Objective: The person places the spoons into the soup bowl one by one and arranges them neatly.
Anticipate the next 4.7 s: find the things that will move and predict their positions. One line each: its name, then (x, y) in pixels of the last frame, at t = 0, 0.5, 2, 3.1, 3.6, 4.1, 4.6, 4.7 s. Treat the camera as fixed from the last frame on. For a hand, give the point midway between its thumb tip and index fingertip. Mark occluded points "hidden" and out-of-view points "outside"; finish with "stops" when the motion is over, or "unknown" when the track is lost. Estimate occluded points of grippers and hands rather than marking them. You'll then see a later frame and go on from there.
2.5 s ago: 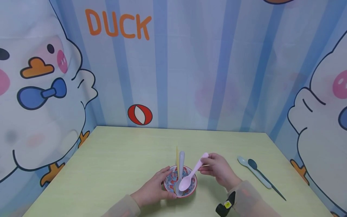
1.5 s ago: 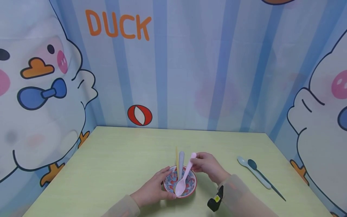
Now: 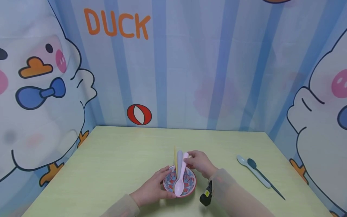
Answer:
right hand: (184, 153) (188, 152) (234, 160) (261, 166) (257, 172) (255, 176) stops

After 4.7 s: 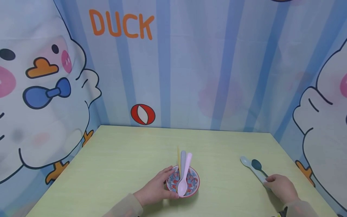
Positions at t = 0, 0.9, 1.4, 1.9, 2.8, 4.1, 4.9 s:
light blue plastic spoon: (255, 172) (252, 172) (250, 172) (248, 171) (250, 170) (247, 165) (247, 163)
right hand: (257, 178) (254, 178) (253, 179) (252, 178) (252, 172) (249, 159) (249, 155)

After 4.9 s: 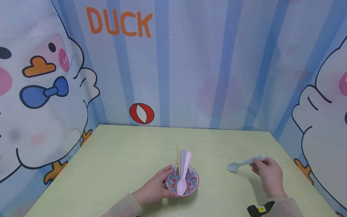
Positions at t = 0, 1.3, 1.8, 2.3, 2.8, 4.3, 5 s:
light blue plastic spoon: (246, 162) (235, 158) (224, 158) (213, 159) (203, 162) (188, 174) (188, 174)
right hand: (248, 154) (240, 147) (230, 146) (219, 147) (209, 148) (192, 154) (191, 155)

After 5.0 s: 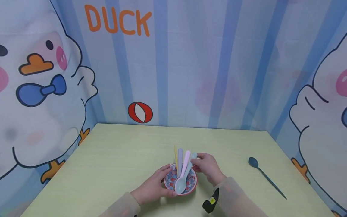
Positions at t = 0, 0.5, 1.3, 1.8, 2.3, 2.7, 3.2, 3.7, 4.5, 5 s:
right hand: (190, 154) (190, 155) (203, 155) (218, 158) (234, 161) (248, 164) (262, 170) (265, 177) (263, 181) (264, 183)

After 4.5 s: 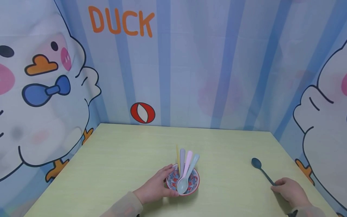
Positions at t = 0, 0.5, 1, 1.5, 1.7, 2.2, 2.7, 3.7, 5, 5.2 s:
dark teal long-handled spoon: (269, 179) (269, 178) (268, 179) (266, 177) (264, 177) (263, 174) (264, 170) (264, 166) (256, 162) (254, 161)
right hand: (266, 182) (267, 184) (267, 185) (264, 183) (261, 183) (260, 177) (261, 171) (264, 161) (259, 154) (257, 154)

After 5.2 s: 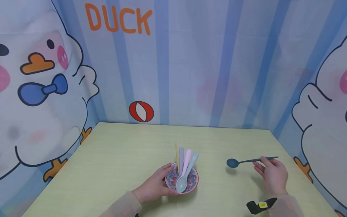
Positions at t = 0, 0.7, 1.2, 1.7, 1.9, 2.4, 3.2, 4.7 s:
dark teal long-handled spoon: (253, 160) (245, 157) (238, 155) (229, 154) (224, 155) (213, 158) (199, 165) (191, 172)
right hand: (256, 152) (249, 148) (243, 146) (234, 145) (230, 145) (218, 146) (204, 151) (196, 155)

